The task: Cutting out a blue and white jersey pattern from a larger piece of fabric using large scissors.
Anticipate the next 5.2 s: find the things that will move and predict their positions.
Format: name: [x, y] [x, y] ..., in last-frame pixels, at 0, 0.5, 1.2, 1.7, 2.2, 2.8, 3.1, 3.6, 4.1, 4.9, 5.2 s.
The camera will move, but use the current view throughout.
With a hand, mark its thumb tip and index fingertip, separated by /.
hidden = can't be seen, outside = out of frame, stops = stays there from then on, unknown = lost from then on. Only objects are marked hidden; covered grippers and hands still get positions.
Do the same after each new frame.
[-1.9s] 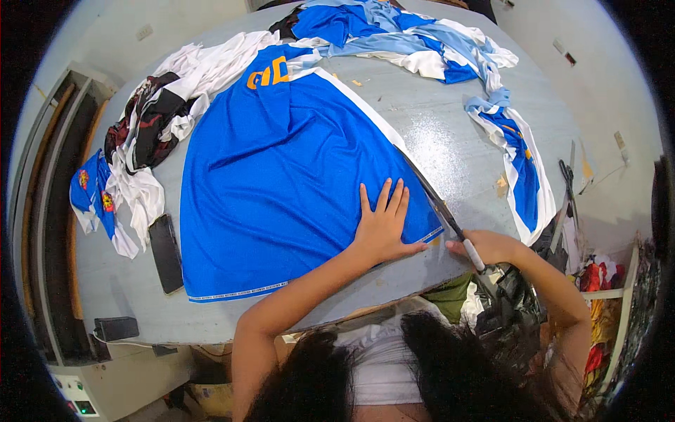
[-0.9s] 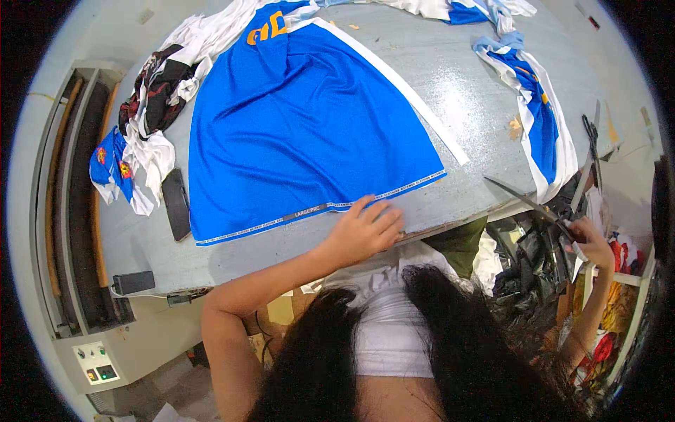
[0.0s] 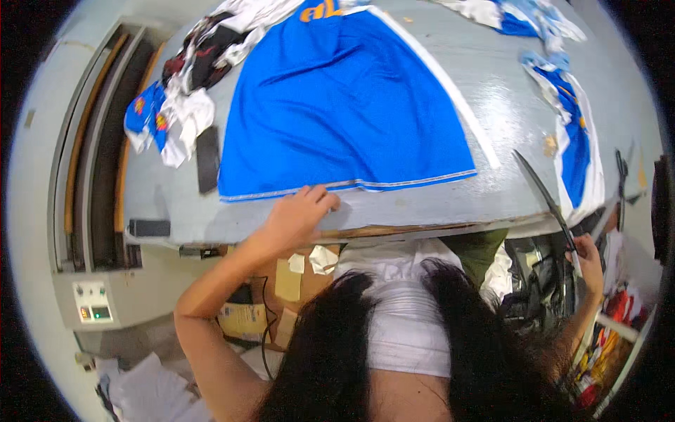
large black scissors with wrapped handle: [556, 214] [552, 208] [560, 206] [565, 209] [566, 209] [560, 205] [544, 212] [517, 178] [511, 189] [505, 169] [505, 163]
blue and white CIDG jersey fabric: [337, 111] [337, 111] [337, 111] [337, 111] [337, 111] [337, 111] [339, 103] [336, 122] [331, 128] [326, 133] [330, 120]
left hand: [321, 226]/[333, 205] [337, 224]/[354, 209] [524, 220]/[533, 198] [531, 205]/[540, 185] [530, 204]/[532, 198] [523, 192]/[526, 189] [391, 96]/[390, 71] [388, 206]/[383, 159] [400, 38]/[375, 28] [267, 44]/[263, 50] [378, 5]/[355, 4]
right hand: [567, 256]/[573, 247] [564, 249]/[570, 238] [564, 251]/[571, 241] [562, 255]/[570, 246] [561, 254]/[569, 244] [554, 248]/[557, 244] [554, 244]/[539, 244] [521, 206]/[517, 209] [515, 229]/[515, 228] [520, 194]/[510, 202] [522, 190]/[514, 205]

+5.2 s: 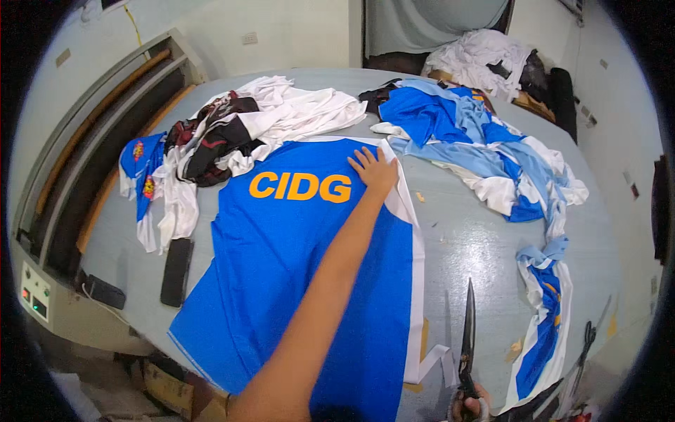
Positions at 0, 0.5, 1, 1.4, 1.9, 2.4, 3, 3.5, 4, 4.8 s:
large black scissors with wrapped handle: [466, 367] [473, 375] outside outside [403, 421] [404, 417] [402, 408] [405, 404] [408, 394] [409, 379]
blue and white CIDG jersey fabric: [311, 269] [311, 289] stops
left hand: [400, 157]/[378, 146] [410, 254]/[411, 252] [387, 377]/[397, 352] [382, 383]/[395, 344] [385, 390]/[396, 344] [385, 393]/[396, 344] [382, 396]/[392, 344] unknown
right hand: [473, 395]/[461, 402] [464, 412]/[463, 399] outside outside outside outside outside outside outside [387, 403]/[401, 420]

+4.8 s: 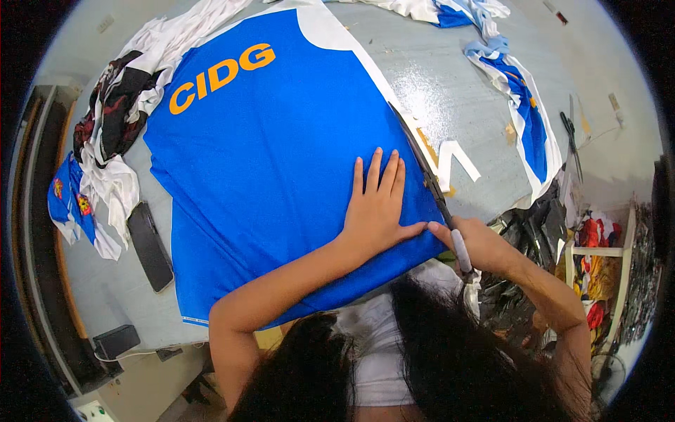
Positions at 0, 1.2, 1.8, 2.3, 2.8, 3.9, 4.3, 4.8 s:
large black scissors with wrapped handle: [436, 192] [418, 148] [405, 122] [390, 99] [370, 68] [484, 186] [503, 211] [487, 200]
blue and white CIDG jersey fabric: [285, 164] [285, 164] [285, 164] [285, 164] [285, 164] [300, 117] [298, 127] [297, 129]
right hand: [433, 226]/[454, 244] [414, 189]/[436, 202] [397, 147]/[413, 173] [378, 119]/[400, 149] [354, 87]/[373, 107] [491, 221]/[499, 230] [508, 239]/[502, 250] [504, 237]/[506, 239]

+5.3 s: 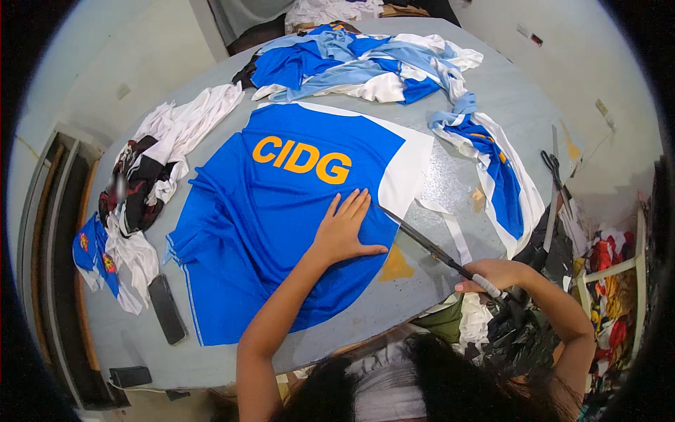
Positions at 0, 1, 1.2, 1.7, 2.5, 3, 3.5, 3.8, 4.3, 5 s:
large black scissors with wrapped handle: [443, 256] [443, 264] [439, 264] [429, 261] [415, 246] [416, 248] [422, 232] [438, 233] [430, 234] [394, 220]
blue and white CIDG jersey fabric: [287, 218] [287, 218] [287, 218] [287, 218] [287, 218] [287, 218] [280, 224] [294, 233] [288, 229] [279, 233]
right hand: [456, 289]/[469, 291] [454, 294]/[470, 297] [451, 298]/[466, 300] [437, 294]/[456, 303] [421, 281]/[439, 292] [420, 283]/[440, 294] [431, 262]/[447, 276] [455, 265]/[469, 269] [447, 264]/[471, 280] [393, 246]/[422, 266]

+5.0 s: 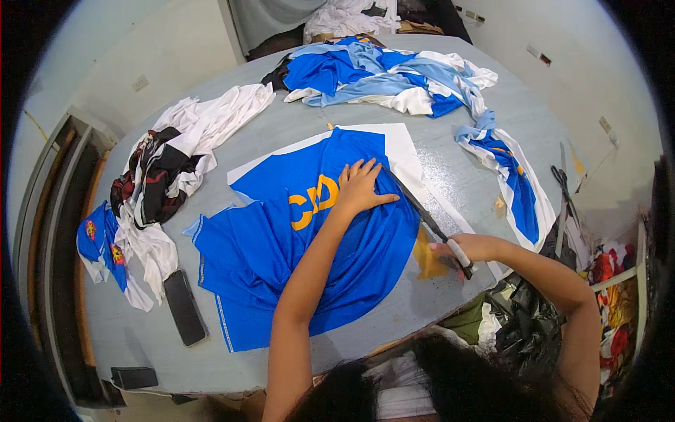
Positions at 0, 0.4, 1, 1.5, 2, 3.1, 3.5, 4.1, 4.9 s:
large black scissors with wrapped handle: [430, 223] [427, 222] [428, 225] [423, 215] [415, 207] [416, 211] [414, 205] [410, 199] [406, 194]
right hand: [431, 246]/[453, 267] [426, 242]/[448, 265] [431, 252]/[451, 272] [422, 246]/[444, 265] [414, 228]/[436, 251] [422, 240]/[442, 260] [414, 232]/[434, 256] [410, 226]/[429, 247] [406, 220]/[425, 239]

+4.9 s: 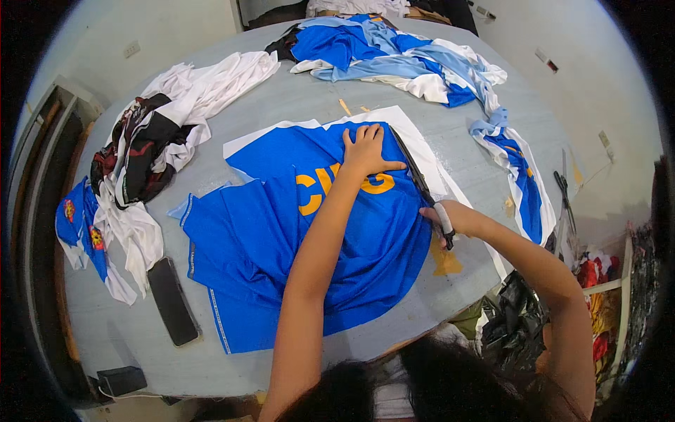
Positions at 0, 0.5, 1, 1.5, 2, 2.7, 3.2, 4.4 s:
large black scissors with wrapped handle: [422, 185] [418, 174] [411, 161] [411, 155] [405, 145] [506, 266] [500, 215] [498, 202]
blue and white CIDG jersey fabric: [308, 227] [308, 227] [308, 227] [308, 227] [308, 227] [308, 227] [312, 230] [295, 201]
right hand: [420, 212]/[437, 233] [416, 198]/[429, 220] [410, 187]/[419, 201] [405, 177]/[414, 192] [401, 163]/[405, 177] [479, 284]/[468, 295] [496, 245]/[501, 251] [399, 246]/[404, 209]

